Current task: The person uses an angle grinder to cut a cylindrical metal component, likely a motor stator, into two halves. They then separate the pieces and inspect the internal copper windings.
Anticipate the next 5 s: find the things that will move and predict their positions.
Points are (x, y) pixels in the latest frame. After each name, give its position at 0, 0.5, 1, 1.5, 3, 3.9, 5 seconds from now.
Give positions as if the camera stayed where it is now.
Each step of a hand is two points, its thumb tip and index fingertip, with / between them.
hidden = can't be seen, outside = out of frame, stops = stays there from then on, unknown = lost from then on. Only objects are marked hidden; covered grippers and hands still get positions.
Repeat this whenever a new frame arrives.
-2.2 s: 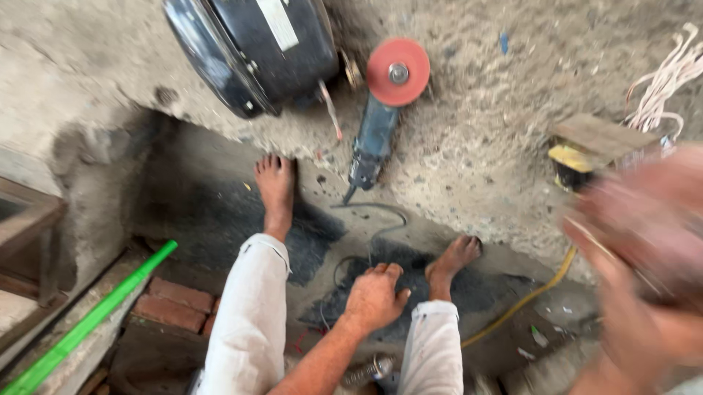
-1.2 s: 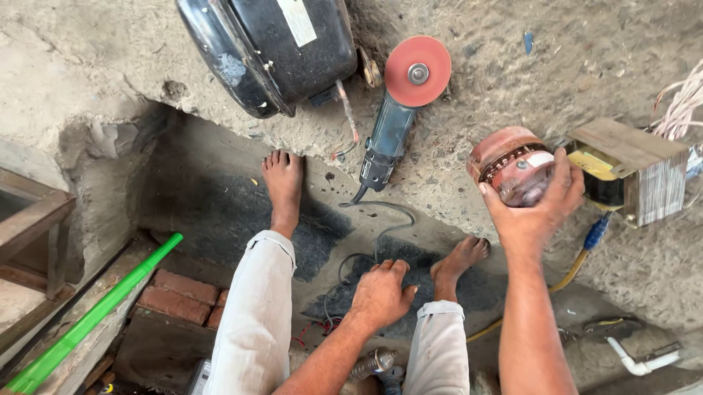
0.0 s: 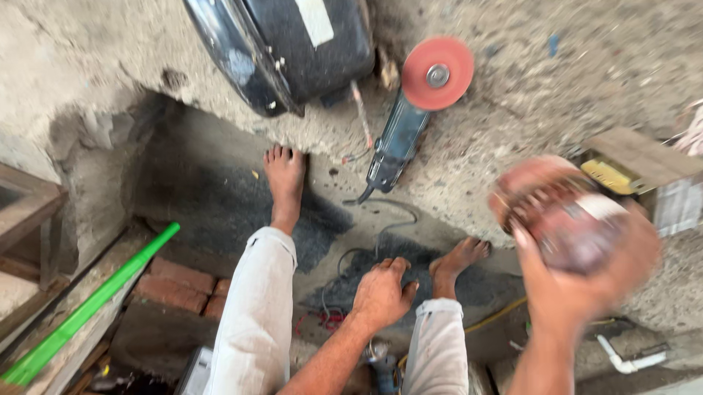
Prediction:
pink motor with copper windings and shaft: (544, 203) (506, 143) (491, 228) (448, 284) (410, 259) (454, 245) (443, 259)
round pink motor end cover: (581, 235) (524, 159) (532, 264) (508, 313) (543, 145) stops
left hand: (415, 288)/(406, 267) (415, 287)/(406, 265) (422, 283)/(404, 238) (439, 326)/(422, 230) (407, 271)/(401, 224) (459, 275)/(460, 214) (466, 271)/(435, 207)
right hand: (521, 235)/(625, 219) (476, 179)/(579, 145) (529, 262)/(551, 230) (488, 330)/(486, 263) (453, 282)/(455, 252) (479, 264)/(476, 247) (477, 260)/(464, 281)

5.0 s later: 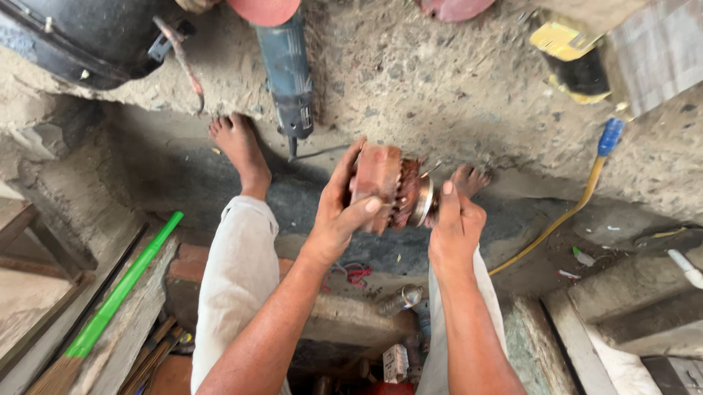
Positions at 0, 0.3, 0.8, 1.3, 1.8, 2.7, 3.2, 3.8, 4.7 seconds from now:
pink motor with copper windings and shaft: (390, 191) (389, 192) (367, 182) (382, 187) (393, 191) (321, 176) (350, 188) (375, 195) (366, 194)
small black washer: hidden hidden hidden hidden hidden (483, 158) (447, 117) (398, 61) (398, 61)
small black washer: hidden hidden hidden hidden hidden (482, 159) (459, 128) (431, 90) (431, 90)
left hand: (380, 198)/(363, 131) (374, 200)/(360, 139) (388, 222)/(340, 139) (390, 239)/(353, 146) (397, 250)/(358, 149) (295, 196)/(291, 137) (323, 204)/(328, 134) (355, 214)/(347, 145) (369, 222)/(337, 143)
right hand: (448, 185)/(438, 213) (453, 181)/(447, 214) (443, 179)/(435, 178) (435, 177)/(417, 170) (426, 187)/(420, 175) (470, 184)/(469, 175) (420, 204)/(426, 162) (393, 233)/(416, 173) (428, 210)/(443, 166)

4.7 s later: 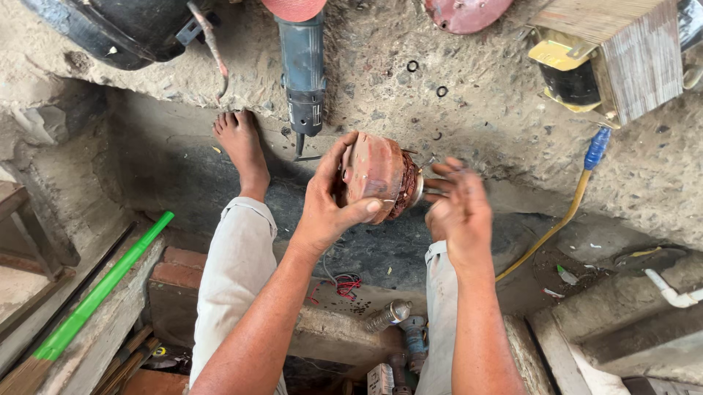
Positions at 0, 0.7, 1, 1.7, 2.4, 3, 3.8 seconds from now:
pink motor with copper windings and shaft: (380, 178) (385, 178) (431, 192) (434, 99) (453, 81) (553, 173) (470, 104)
left hand: (382, 202)/(354, 129) (396, 219)/(389, 145) (430, 238)/(434, 188) (376, 209)/(351, 152) (372, 213)/(357, 169) (369, 208)/(357, 177) (370, 209)/(361, 185)
right hand: (435, 200)/(449, 162) (403, 195)/(415, 163) (438, 224)/(478, 190) (393, 124)/(488, 91) (408, 88)/(503, 84) (453, 158)/(580, 144) (433, 119)/(522, 83)

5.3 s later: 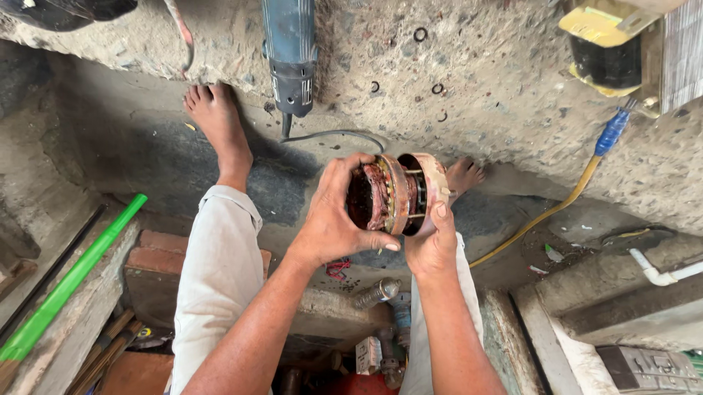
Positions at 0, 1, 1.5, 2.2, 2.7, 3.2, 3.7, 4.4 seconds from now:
pink motor with copper windings and shaft: (395, 195) (391, 190) (384, 195) (356, 183) (380, 195) (383, 196) (369, 191) (376, 194)
long thin motor bolt: hidden (404, 201) (406, 194) (472, 205) (557, 72) stops
long thin motor bolt: hidden hidden hidden hidden (414, 200) (416, 197) (418, 195) (429, 205)
left hand: (400, 249)/(368, 154) (384, 235)/(357, 150) (346, 190)/(357, 155) (308, 172)/(335, 144) (369, 213)/(346, 152) (382, 208)/(350, 146) (371, 208)/(339, 145) (388, 227)/(347, 152)
right hand: (440, 205)/(421, 168) (460, 176)/(435, 189) (457, 197)/(439, 197) (479, 206)/(479, 202) (414, 222)/(403, 160) (421, 217)/(407, 155) (467, 186)/(459, 180) (421, 207)/(431, 203)

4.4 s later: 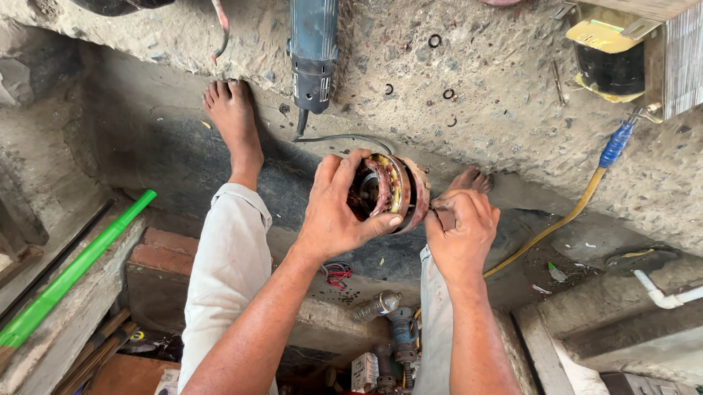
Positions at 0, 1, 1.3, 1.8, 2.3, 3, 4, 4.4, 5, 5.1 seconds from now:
pink motor with copper windings and shaft: (387, 192) (395, 208) (385, 196) (372, 202) (379, 210) (371, 203) (368, 202) (367, 196) (372, 190) (374, 188)
long thin motor bolt: (435, 208) (432, 218) (417, 221) (405, 224) (410, 234) (402, 227) (399, 228) (400, 218) (409, 208) (413, 207)
left hand: (397, 224)/(361, 151) (388, 218)/(377, 162) (394, 238)/(368, 158) (382, 237)/(359, 159) (386, 246)/(366, 166) (381, 238)/(359, 158) (369, 236)/(358, 160) (369, 233)/(355, 152) (380, 226)/(358, 148) (381, 225)/(358, 146)
right hand: (428, 210)/(438, 206) (420, 219)/(429, 210) (418, 223)/(423, 218) (403, 231)/(411, 221) (408, 238)/(411, 235) (403, 232)/(412, 224) (395, 234)/(404, 232) (408, 217)/(399, 238) (422, 207)/(414, 227) (422, 201)/(417, 225)

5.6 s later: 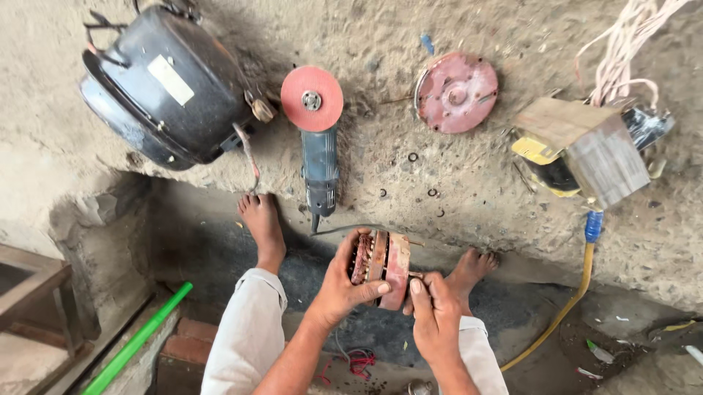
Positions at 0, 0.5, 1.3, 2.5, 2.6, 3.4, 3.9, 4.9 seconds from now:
left hand: (389, 287)/(367, 228) (395, 290)/(362, 227) (391, 290)/(358, 226) (378, 291)/(367, 232) (370, 285)/(368, 232) (384, 293)/(363, 237) (368, 288)/(361, 234) (364, 264)/(352, 232)
right hand: (415, 276)/(410, 283) (425, 268)/(418, 287) (422, 275)/(409, 275) (479, 266)/(479, 261) (461, 264)/(458, 265) (439, 272)/(434, 291) (437, 274)/(431, 295) (439, 269)/(432, 282)

